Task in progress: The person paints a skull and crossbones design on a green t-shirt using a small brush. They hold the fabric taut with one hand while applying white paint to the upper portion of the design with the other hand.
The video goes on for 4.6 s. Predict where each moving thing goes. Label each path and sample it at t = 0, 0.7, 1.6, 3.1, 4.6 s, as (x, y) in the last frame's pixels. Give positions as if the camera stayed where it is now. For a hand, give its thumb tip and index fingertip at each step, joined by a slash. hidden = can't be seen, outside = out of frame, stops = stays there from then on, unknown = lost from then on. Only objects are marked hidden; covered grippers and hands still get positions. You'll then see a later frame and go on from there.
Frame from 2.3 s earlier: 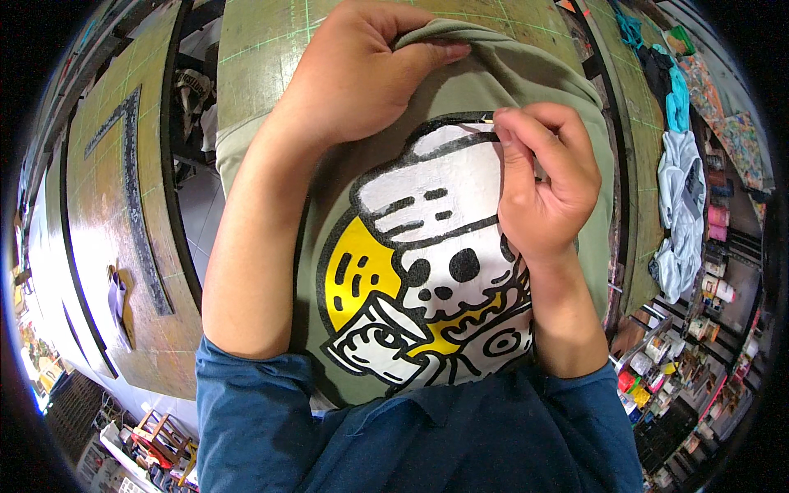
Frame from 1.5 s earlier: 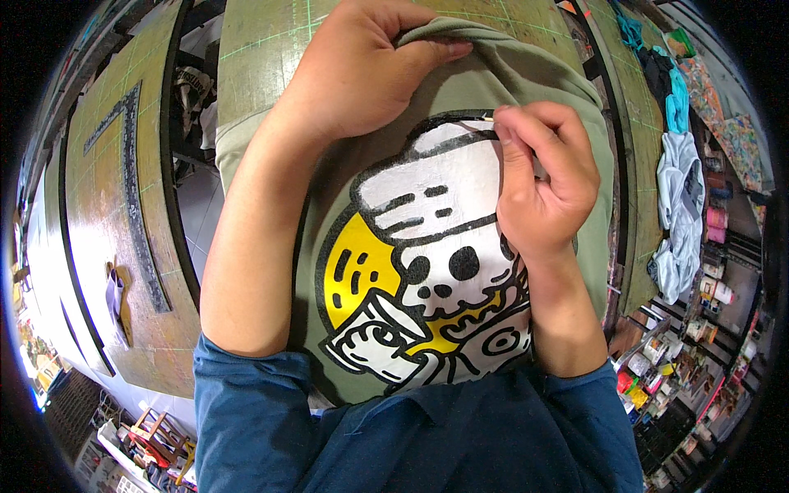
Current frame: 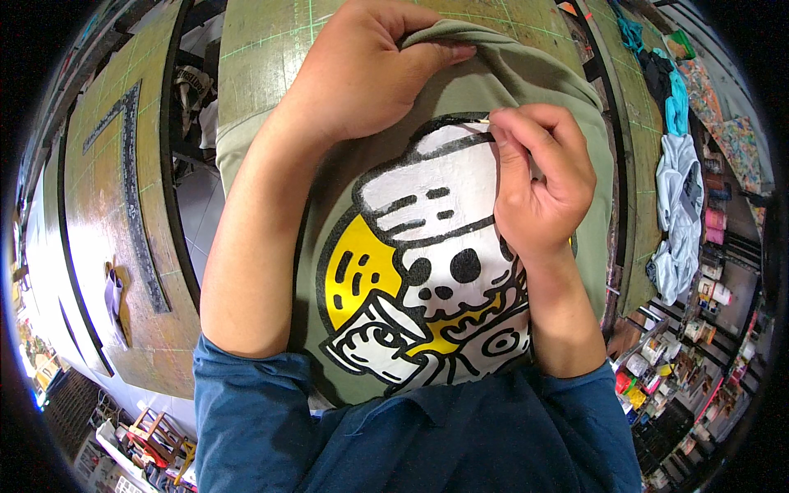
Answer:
left hand: (456, 57)/(468, 58) (456, 57)/(470, 59) (453, 57)/(466, 57) (430, 60)/(446, 66) (417, 52)/(430, 39)

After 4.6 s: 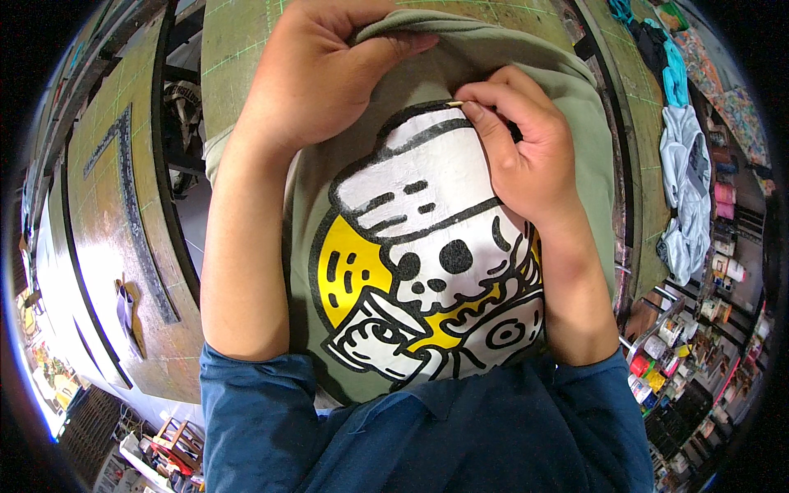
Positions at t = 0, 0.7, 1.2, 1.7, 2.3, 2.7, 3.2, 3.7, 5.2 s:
small thin paintbrush: (456, 104) (461, 105) (489, 87) (467, 103) (466, 101) (470, 100) (494, 92) (478, 102) (575, 82)
left hand: (389, 44)/(402, 29) (389, 41)/(401, 28) (398, 28)/(409, 26) (420, 27)/(429, 32) (422, 26)/(429, 34) (422, 27)/(430, 39) (422, 30)/(429, 33) (421, 29)/(429, 35) (396, 56)/(419, 27)
right hand: (463, 105)/(456, 100) (468, 105)/(458, 101) (501, 89)/(492, 81) (479, 104)/(470, 92) (472, 104)/(471, 93) (475, 104)/(475, 94) (500, 99)/(503, 85) (487, 108)/(484, 97) (568, 92)/(570, 76)

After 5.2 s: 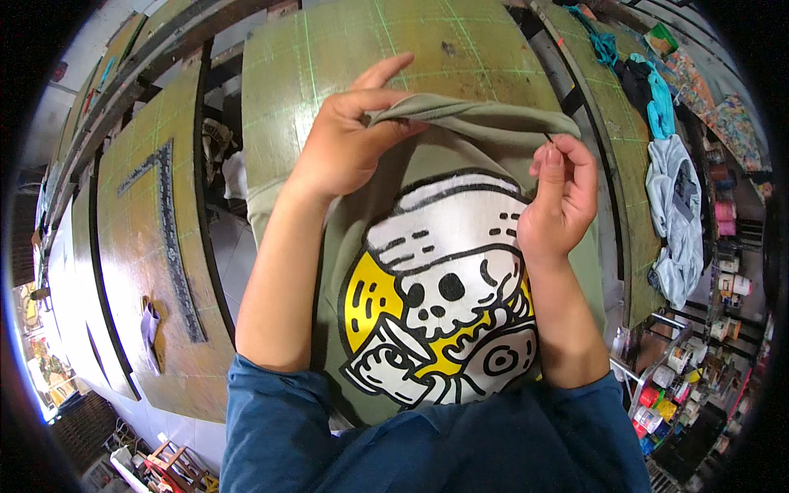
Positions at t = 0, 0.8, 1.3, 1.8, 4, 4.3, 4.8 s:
small thin paintbrush: (551, 142) (501, 94) (496, 111) (469, 174) (504, 136) (471, 179) (460, 187)
left hand: (407, 129)/(425, 103) (397, 130)/(386, 115) (422, 238)/(403, 167) (430, 282)/(398, 168) (415, 163)/(429, 123) (427, 169)/(432, 128) (426, 165)/(436, 123)
right hand: (545, 151)/(547, 137) (510, 99)/(503, 95) (497, 118)/(479, 121) (481, 169)/(472, 161) (504, 144)/(498, 135) (480, 178)/(473, 168) (478, 188)/(466, 178)

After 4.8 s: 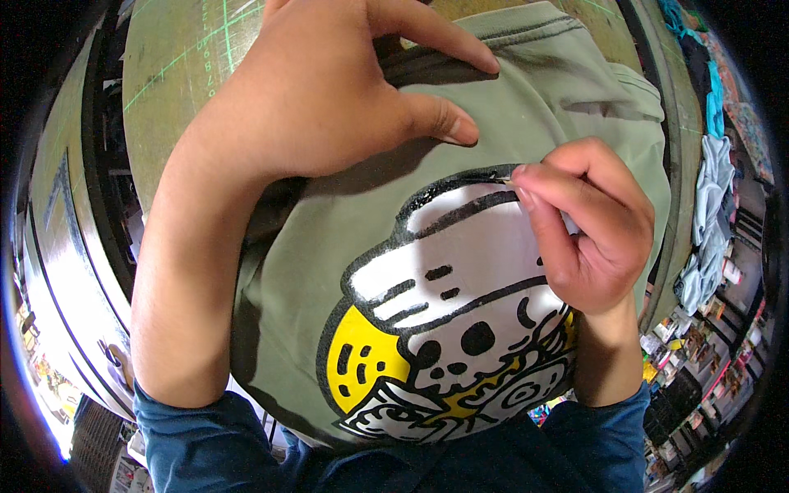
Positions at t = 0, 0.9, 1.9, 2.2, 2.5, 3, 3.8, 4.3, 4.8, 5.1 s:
small thin paintbrush: (504, 180) (520, 175) (526, 170) (522, 172) (521, 166) (520, 164) (530, 167) stops
left hand: (444, 132)/(465, 57) (459, 154)/(475, 71) (464, 158)/(472, 68) (472, 160)/(491, 70) (453, 156)/(476, 72) (467, 157)/(479, 68) (471, 156)/(491, 69) (448, 156)/(474, 73) unknown
right hand: (532, 183)/(521, 169) (547, 175)/(535, 161) (548, 173)/(536, 152) (548, 175)/(535, 158) (545, 171)/(518, 159) (554, 168)/(531, 154) (548, 168)/(543, 151) (554, 163)/(545, 158) (551, 168)/(540, 156) (551, 168)/(539, 155)

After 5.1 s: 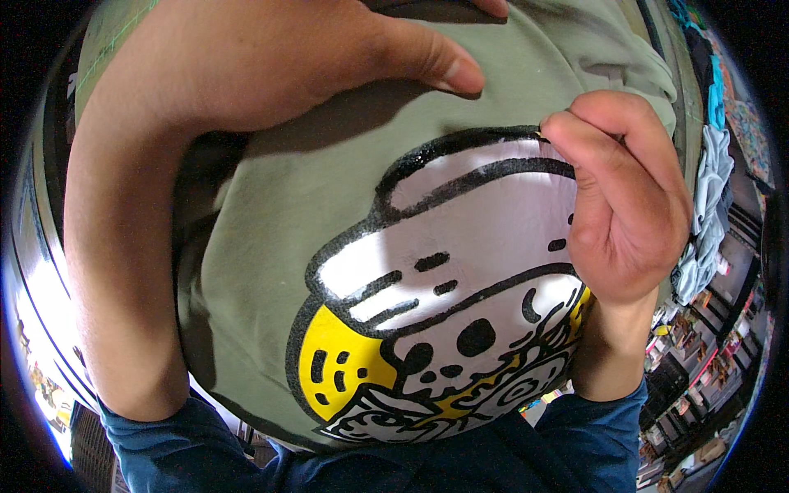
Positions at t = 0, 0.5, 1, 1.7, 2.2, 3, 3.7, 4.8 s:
small thin paintbrush: (538, 134) (544, 136) (571, 141) (553, 140) (549, 141) (596, 91) (573, 1) (618, 330)
left hand: (469, 114)/(483, 13) (455, 113)/(469, 18) (466, 127)/(468, 29) unknown
right hand: (562, 138)/(551, 121) (587, 141)/(561, 114) (587, 140)/(578, 128) (574, 135)/(564, 127) (569, 134)/(559, 125) (604, 107)/(590, 81) (610, 38)/outside (656, 329)/(670, 298)

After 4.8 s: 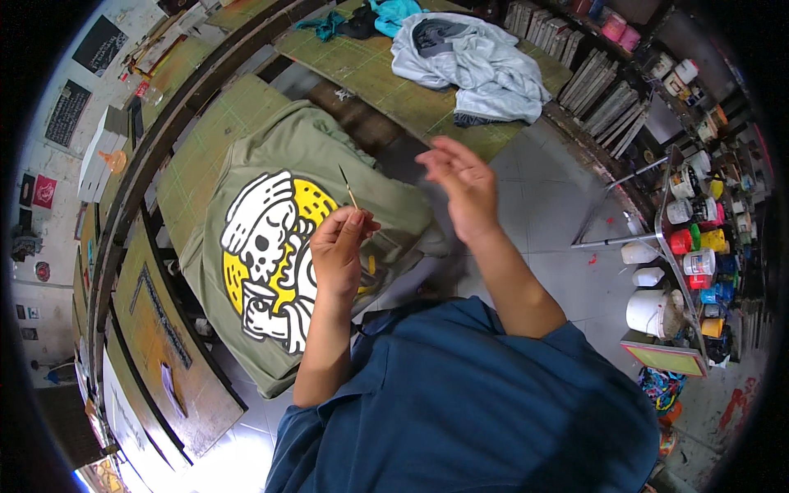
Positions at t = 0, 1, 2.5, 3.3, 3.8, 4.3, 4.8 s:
green t-shirt with skull print: (274, 229) (274, 229) (274, 229) (274, 229) (300, 232) (295, 251) (294, 250)
small thin paintbrush: (351, 196) (207, 363) (298, 241) (274, 247) (238, 167) (249, 189) (251, 189)
left hand: (354, 215)/(362, 212) (220, 371)/(226, 365) (290, 250)/(302, 241) (271, 265)/(275, 254) (224, 198)/(213, 196) (218, 208)/(212, 203) (217, 207)/(210, 201)
right hand: (425, 162)/(426, 137) (371, 40)/(376, 40) (308, 243)/(298, 231) (272, 232)/(268, 227) (242, 172)/(240, 168) (255, 184)/(248, 183) (256, 181)/(250, 181)

